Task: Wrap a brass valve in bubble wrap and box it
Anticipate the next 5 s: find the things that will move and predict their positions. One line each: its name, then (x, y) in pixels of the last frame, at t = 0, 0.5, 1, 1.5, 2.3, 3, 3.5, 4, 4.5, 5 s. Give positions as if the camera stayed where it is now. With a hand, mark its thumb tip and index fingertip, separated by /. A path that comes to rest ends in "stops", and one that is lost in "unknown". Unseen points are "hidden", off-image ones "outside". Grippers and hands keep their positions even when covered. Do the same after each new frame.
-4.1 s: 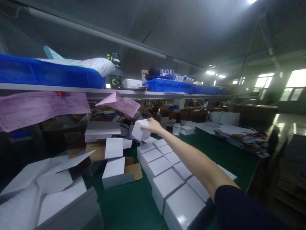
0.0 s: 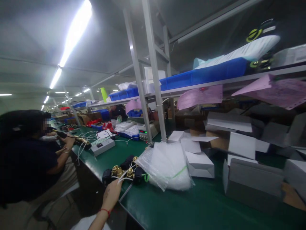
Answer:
bunch of brass valves with black actuators and white cables: (124, 172) (135, 182) (133, 198) (197, 209) (203, 199) (209, 200) stops
bundle of bubble wrap bags with green tie: (165, 166) (163, 158) (168, 160) stops
left hand: (126, 180)/(123, 182) (131, 188)/(135, 195) (125, 182)/(129, 187) (191, 194)/(197, 211) (177, 211)/(169, 191) outside outside outside outside outside

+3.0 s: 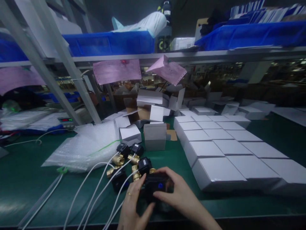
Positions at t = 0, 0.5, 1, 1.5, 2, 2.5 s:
brass valve with black actuator and blue knob: (156, 186) (151, 185) (155, 187) (152, 189) (152, 189) (144, 194)
left hand: (146, 198)/(144, 178) (147, 198)/(141, 181) (152, 200)/(145, 181) (154, 200)/(147, 185) (148, 199)/(140, 183) (150, 198)/(139, 181)
right hand: (157, 194)/(154, 176) (158, 197)/(154, 177) (161, 200)/(158, 180) (158, 197)/(158, 173) (156, 203)/(157, 177) (160, 210)/(153, 193)

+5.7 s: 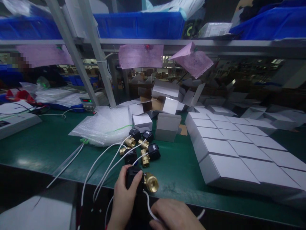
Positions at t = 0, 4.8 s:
left hand: (142, 171)/(135, 169) (154, 182)/(146, 188)

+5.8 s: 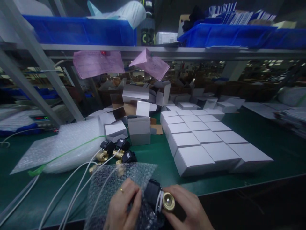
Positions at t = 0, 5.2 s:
left hand: (139, 189)/(141, 199) (144, 130)/(150, 125)

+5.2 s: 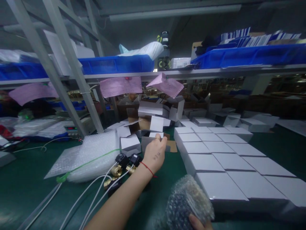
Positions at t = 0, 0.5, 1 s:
brass valve with black actuator and blue knob: hidden (223, 221) (208, 221)
bubble wrap bag: hidden (222, 219) (208, 219)
open white cardboard box with brown interior: (152, 144) (166, 191) (170, 203)
left hand: (159, 147)/(165, 142) (144, 199)/(159, 193) (147, 210)/(159, 218)

